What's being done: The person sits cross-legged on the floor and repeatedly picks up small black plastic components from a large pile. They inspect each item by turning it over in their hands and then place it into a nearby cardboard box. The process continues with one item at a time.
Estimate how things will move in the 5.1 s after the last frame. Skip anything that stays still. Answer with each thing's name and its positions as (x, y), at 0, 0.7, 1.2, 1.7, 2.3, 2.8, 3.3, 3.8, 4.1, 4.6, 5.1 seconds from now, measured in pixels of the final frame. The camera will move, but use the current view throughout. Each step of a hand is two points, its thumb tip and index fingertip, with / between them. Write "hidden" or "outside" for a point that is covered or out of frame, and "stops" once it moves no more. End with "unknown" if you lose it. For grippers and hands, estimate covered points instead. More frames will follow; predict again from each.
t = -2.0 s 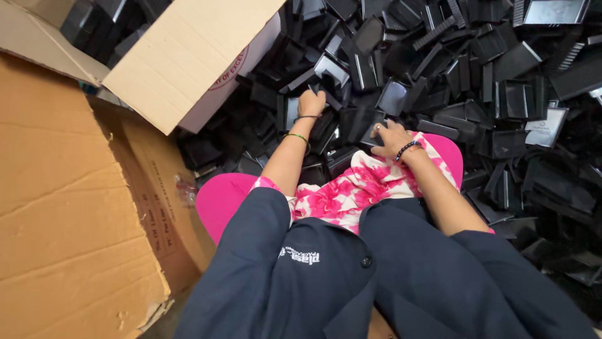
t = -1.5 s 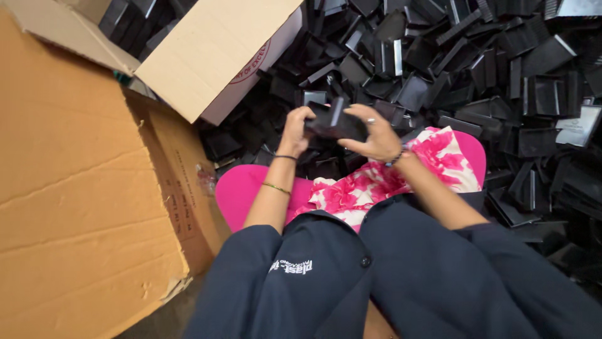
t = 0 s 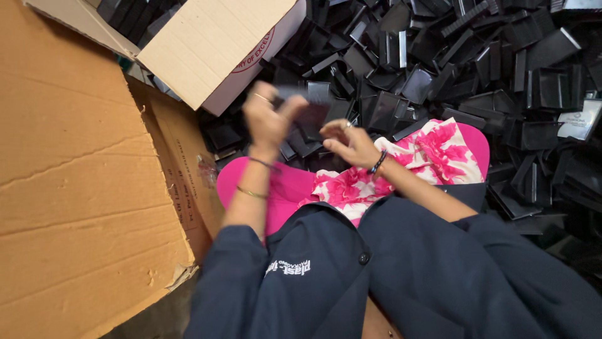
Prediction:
black plastic case: (393, 50) (401, 29) (403, 26) (321, 113) (318, 131) (312, 126) (312, 116) (320, 101) hidden hidden hidden
left hand: (302, 102)/(278, 104) (344, 122)/(339, 111) (318, 117)/(317, 113) (309, 93)/(321, 95) (311, 108)/(317, 102) (292, 107)/(315, 100) (324, 108)/(310, 92) (325, 102)/(316, 95) outside (343, 130)/(358, 122) outside
right hand: (329, 143)/(334, 132) (373, 44)/(389, 32) (395, 45)/(412, 30) (332, 132)/(333, 112) (325, 148)/(330, 119) (326, 144)/(326, 120) (323, 140)/(324, 116) (334, 125)/(334, 112) (361, 120)/(362, 106) (459, 113)/(462, 108) outside

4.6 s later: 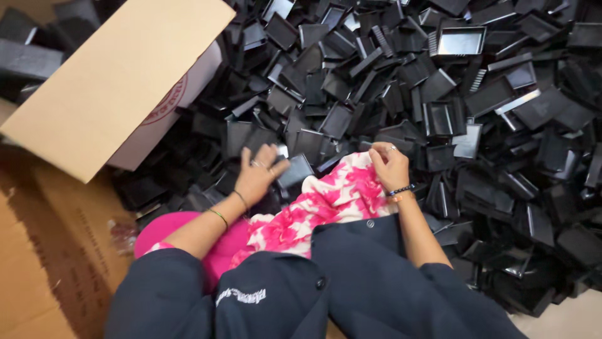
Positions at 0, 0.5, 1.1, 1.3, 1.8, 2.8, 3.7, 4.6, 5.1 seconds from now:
black plastic case half: hidden hidden hidden hidden hidden (262, 189) (212, 191) (254, 186) (209, 165)
black plastic case half: hidden hidden hidden hidden hidden (314, 176) (312, 171) (258, 192) (210, 173)
left hand: (273, 173)/(286, 163) (343, 21)/(332, 4) (376, 36)/(362, 49) (359, 60)/(349, 65) (311, 114)/(300, 106) (245, 171)/(258, 168) (191, 179)/(191, 165) (245, 179)/(241, 156) (204, 168)/(185, 151)
right hand: (372, 151)/(375, 145) (389, 12)/(408, 9) (364, 41)/(371, 32) (360, 56)/(359, 47) (332, 107)/(322, 103) (268, 231)/(264, 213) (323, 182)/(305, 160) (259, 210)/(259, 180) (279, 195)/(285, 168)

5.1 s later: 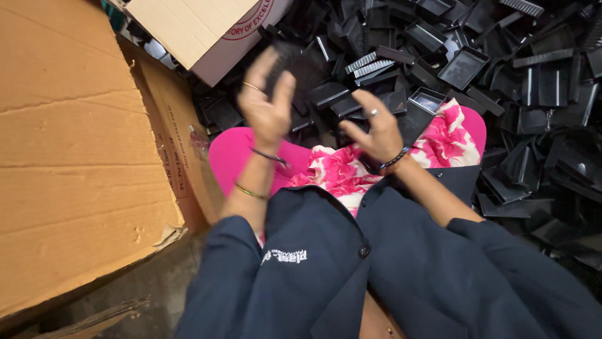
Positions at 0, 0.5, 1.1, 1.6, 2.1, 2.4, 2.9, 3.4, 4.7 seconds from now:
black plastic case half: (290, 72) (284, 2) hidden hidden hidden hidden hidden hidden hidden
black plastic case half: (293, 73) (286, 2) hidden hidden hidden hidden hidden hidden hidden
black plastic case half: (328, 94) (328, 94) (329, 90) (309, 110) (318, 104) (316, 107) (325, 112) hidden hidden
black plastic case half: (362, 63) (362, 63) (367, 56) (369, 65) (323, 101) (320, 107) (327, 111) hidden hidden
black plastic case: hidden hidden hidden hidden hidden hidden (341, 100) (341, 100) (318, 97)
left hand: (284, 74)/(270, 52) (291, 8)/outside (355, 95)/(328, 78) (286, 80)/(315, 84) (290, 83)/(309, 70) (287, 83)/(309, 76) (326, 96)/(311, 97) unknown
right hand: (345, 125)/(357, 95) (392, 103)/(397, 86) (345, 70)/(359, 52) (376, 82)/(370, 62) (323, 126)/(330, 96) (321, 131)/(326, 101) (332, 132)/(336, 122) (383, 69)/(386, 54) (323, 117)/(331, 93)

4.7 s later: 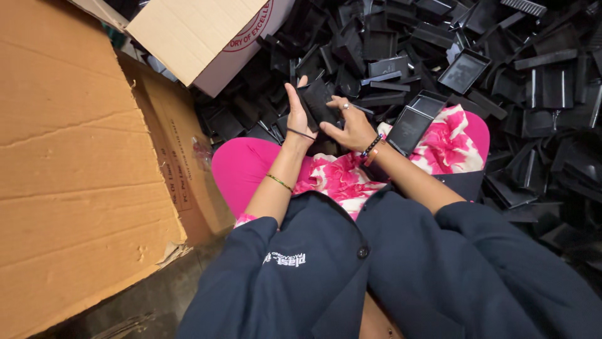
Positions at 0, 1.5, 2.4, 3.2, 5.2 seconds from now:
black plastic case: hidden hidden (271, 47) (308, 118) hidden
left hand: (286, 84)/(307, 73) outside (279, 46)/(270, 40) (294, 113)/(300, 92) outside
right hand: (324, 125)/(331, 100) (366, 108)/(371, 93) (360, 112)/(361, 104) (325, 113)/(342, 79) (353, 64)/(361, 35)

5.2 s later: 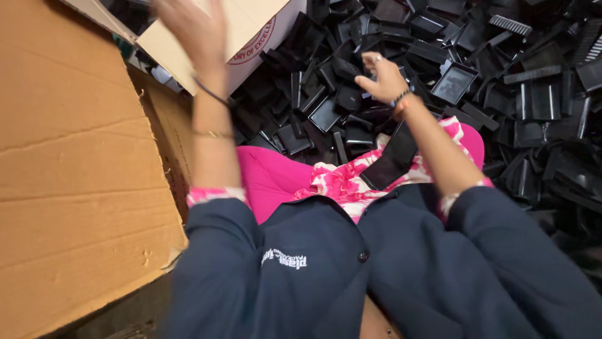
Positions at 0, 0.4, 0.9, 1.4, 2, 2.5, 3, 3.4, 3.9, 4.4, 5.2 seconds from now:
black plastic case half: (315, 99) (308, 89) (304, 96) (304, 114) (313, 118) (322, 123) hidden hidden hidden hidden hidden
black plastic case half: (346, 71) (341, 66) (346, 79) (310, 117) (317, 117) (324, 120) hidden hidden hidden hidden hidden
black plastic case half: hidden hidden hidden (346, 103) (346, 103) (346, 103) (346, 103) (347, 102) (346, 101) (313, 101) (316, 119)
black plastic case half: hidden hidden hidden (372, 56) (372, 56) (372, 56) (372, 56) (372, 56) (369, 46) (333, 97) (322, 117)
left hand: outside (314, 99)/(316, 90) (299, 92)/(297, 83) (274, 106)/(285, 87) (286, 100)/(306, 91) (317, 118)/(307, 106) (238, 8)/outside (336, 108)/(333, 98) (346, 106)/(342, 82) (316, 117)/(310, 91) (300, 100)/(311, 89)
right hand: (352, 77)/(358, 50) (344, 91)/(339, 58) (340, 95)/(355, 76) (310, 137)/(319, 110) (312, 131)/(317, 104) (334, 138)/(332, 127) (385, 95)/(389, 86) (367, 55)/(368, 52) (356, 52)/(374, 33) (333, 106)/(347, 73) (318, 131)/(324, 102)

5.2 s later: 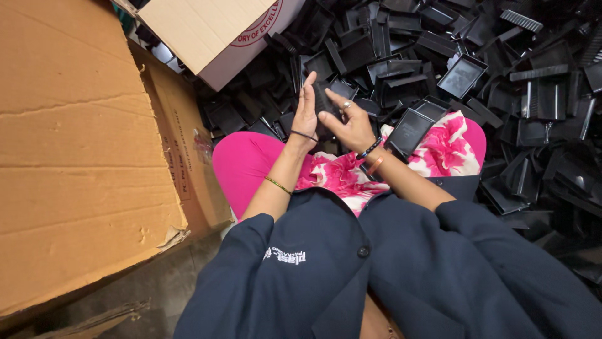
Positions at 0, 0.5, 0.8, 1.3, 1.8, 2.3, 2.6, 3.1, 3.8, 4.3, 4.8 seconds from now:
black plastic case half: hidden hidden hidden (251, 73) (260, 74) (317, 81) (315, 96) (313, 104) (327, 107) (329, 98) hidden
black plastic case half: (318, 68) (318, 68) (318, 68) (318, 68) (312, 70) (330, 102) (324, 98) (319, 105) (331, 107) (332, 96) hidden
left hand: (304, 87)/(314, 77) (326, 107)/(315, 98) (259, 13)/(226, 4) (265, 61)/(240, 58) (264, 67)/(253, 69) (313, 108)/(310, 81) (315, 113)/(312, 94) (291, 93)/(306, 79) (319, 98)/(318, 85) (333, 99)/(330, 76) unknown
right hand: (320, 119)/(327, 90) (337, 127)/(338, 112) (349, 119)/(355, 101) (337, 83)/(335, 70) (317, 71)/(312, 66) (337, 116)/(332, 87) (328, 129)/(333, 102) (326, 125)/(330, 96) (326, 128)/(332, 98) (336, 117)/(337, 93) (374, 96)/(380, 84)

